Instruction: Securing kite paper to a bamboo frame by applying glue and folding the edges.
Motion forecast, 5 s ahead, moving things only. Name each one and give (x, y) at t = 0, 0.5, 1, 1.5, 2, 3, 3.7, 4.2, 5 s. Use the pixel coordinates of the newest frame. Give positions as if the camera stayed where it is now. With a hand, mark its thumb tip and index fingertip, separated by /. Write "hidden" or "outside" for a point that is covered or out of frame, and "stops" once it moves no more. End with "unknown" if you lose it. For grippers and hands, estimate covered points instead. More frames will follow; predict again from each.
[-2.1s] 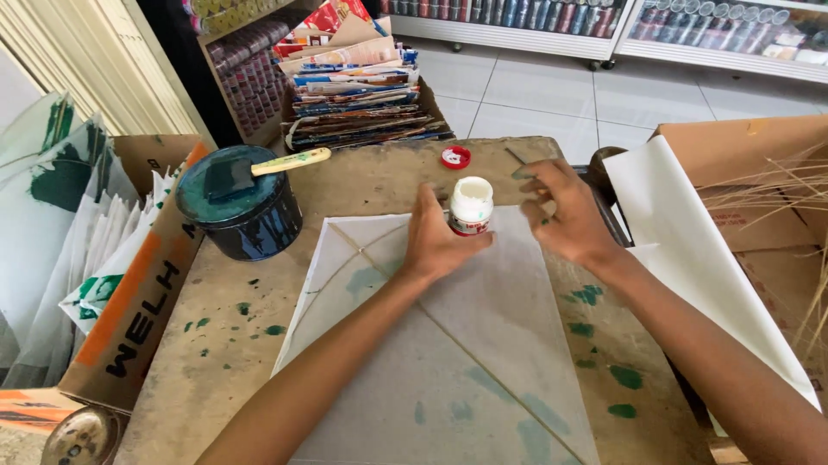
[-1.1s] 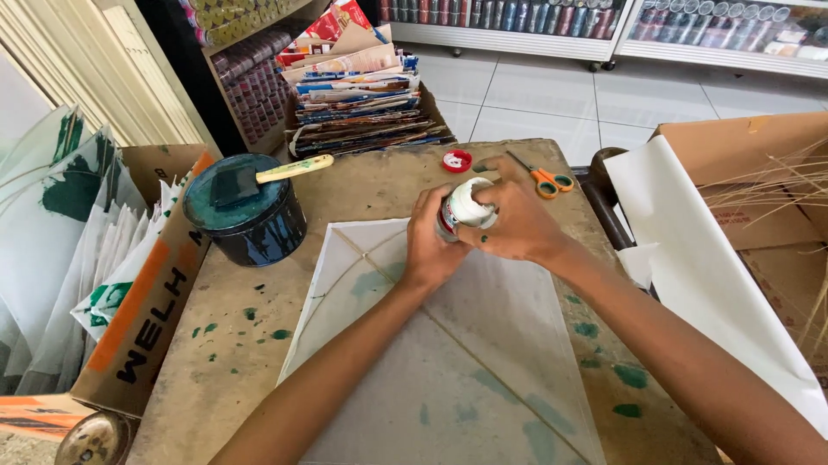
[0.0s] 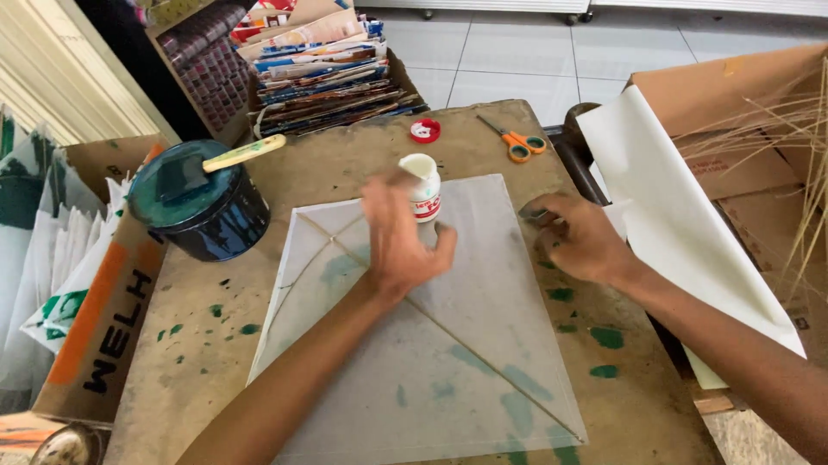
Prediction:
left hand: (439, 223)/(420, 184) (479, 240)/(499, 210) (476, 238)/(500, 217) (476, 241)/(501, 218) (478, 240)/(501, 218) (477, 241)/(501, 219) (428, 217)/(389, 192) (422, 213)/(401, 176) (427, 217)/(418, 170)
right hand: (545, 233)/(526, 206) (539, 233)/(519, 214) (533, 235)/(515, 219) (539, 243)/(518, 228) (547, 258)/(524, 246) (557, 256)/(518, 227) (502, 194)/(494, 160) (409, 216)/(420, 177) (412, 218)/(447, 215)

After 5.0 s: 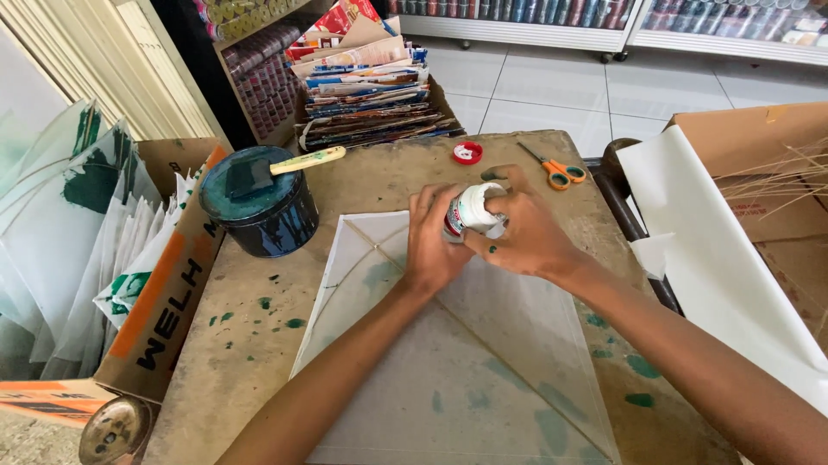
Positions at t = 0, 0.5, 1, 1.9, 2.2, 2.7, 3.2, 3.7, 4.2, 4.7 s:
left hand: (471, 233)/(468, 188) (484, 234)/(455, 195) (510, 271)/(526, 262) (527, 313)/(555, 291) stops
right hand: (459, 232)/(492, 233) (533, 246)/(532, 197) (607, 308)/(586, 287) (592, 316)/(575, 289) (588, 319)/(571, 294) (596, 330)/(573, 306) (603, 343)/(576, 327) (612, 373)/(585, 359) (636, 420)/(600, 391) (645, 355)/(595, 330)

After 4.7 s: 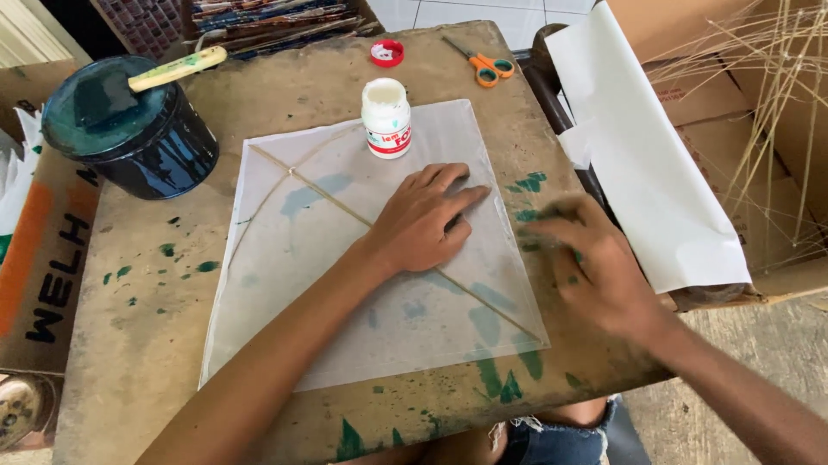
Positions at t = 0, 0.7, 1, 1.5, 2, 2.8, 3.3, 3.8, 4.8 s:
left hand: (460, 218)/(482, 194) (458, 220)/(481, 194) (458, 220)/(481, 194) (461, 215)/(488, 188) (483, 286)/(504, 255) (484, 287)/(502, 255) (477, 284)/(500, 244) (398, 155)/(353, 111) (394, 142)/(364, 111)
right hand: (567, 241)/(520, 223) (537, 223)/(499, 217) (534, 218)/(499, 202) (559, 241)/(522, 220) (558, 286)/(527, 267) (555, 313)/(524, 275) (588, 287)/(544, 264) (380, 134)/(395, 79) (380, 141)/(383, 94)

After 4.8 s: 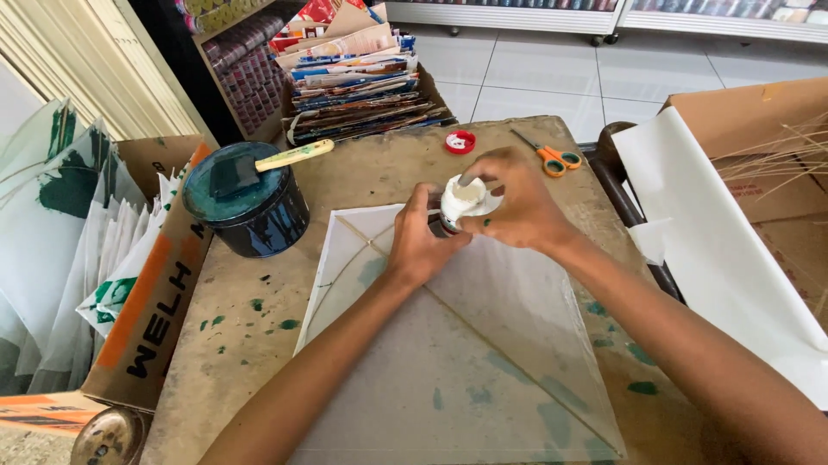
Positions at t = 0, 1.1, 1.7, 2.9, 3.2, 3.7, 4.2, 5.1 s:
left hand: (469, 227)/(442, 196) (568, 412)/(596, 392) (572, 417)/(588, 398) (572, 418)/(585, 400) (570, 418)/(584, 400) stops
right hand: (458, 226)/(464, 185) (655, 425)/(629, 397) (648, 426)/(618, 394) outside/(630, 455) (671, 451)/(633, 423) (637, 432)/(614, 423) outside (661, 464)/(621, 440)

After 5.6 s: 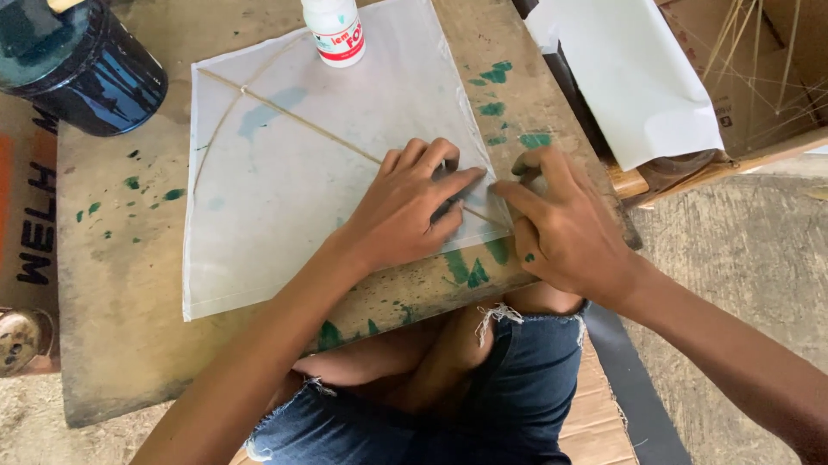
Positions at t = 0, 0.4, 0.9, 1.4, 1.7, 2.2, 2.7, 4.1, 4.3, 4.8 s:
white glue jar with red label: (334, 28) (334, 28) (334, 28) (334, 28) (334, 28) (334, 28) (334, 28) (334, 28) (334, 28) outside
left hand: (457, 202)/(472, 183) (458, 203)/(473, 181) (459, 203)/(473, 182) (460, 202)/(474, 182) (459, 203)/(475, 182) (459, 203)/(475, 181) (459, 203)/(474, 180) (422, 144)/(413, 133) (320, 63)/(282, 29) outside
right hand: (534, 205)/(493, 191) (549, 216)/(503, 212) (558, 233)/(515, 231) (562, 226)/(522, 231) (563, 229)/(521, 229) (569, 212)/(524, 215) (573, 221)/(516, 214) (471, 82)/(469, 14) (389, 60)/outside outside

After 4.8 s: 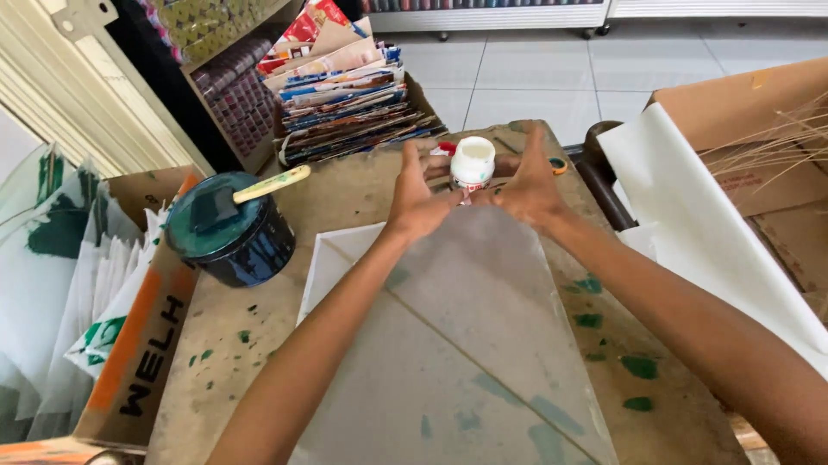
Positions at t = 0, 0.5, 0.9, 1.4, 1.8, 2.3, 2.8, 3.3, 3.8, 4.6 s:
white glue jar with red label: (472, 168) (488, 155) stops
left hand: (466, 192)/(434, 145) (475, 187)/(453, 153) (440, 219)/(436, 215) (441, 215)/(432, 216) (447, 213)/(430, 228) (454, 211)/(435, 225) (451, 215)/(443, 222) (456, 206)/(452, 206) (458, 201)/(454, 199) (448, 191)/(446, 188)
right hand: (472, 200)/(514, 137) (487, 185)/(534, 120) (499, 239)/(502, 188) (465, 215)/(449, 185) (470, 217)/(452, 181) (471, 228)/(450, 168) (470, 214)/(449, 157) (475, 206)/(448, 163) (494, 194)/(469, 169) (504, 166)/(504, 127)

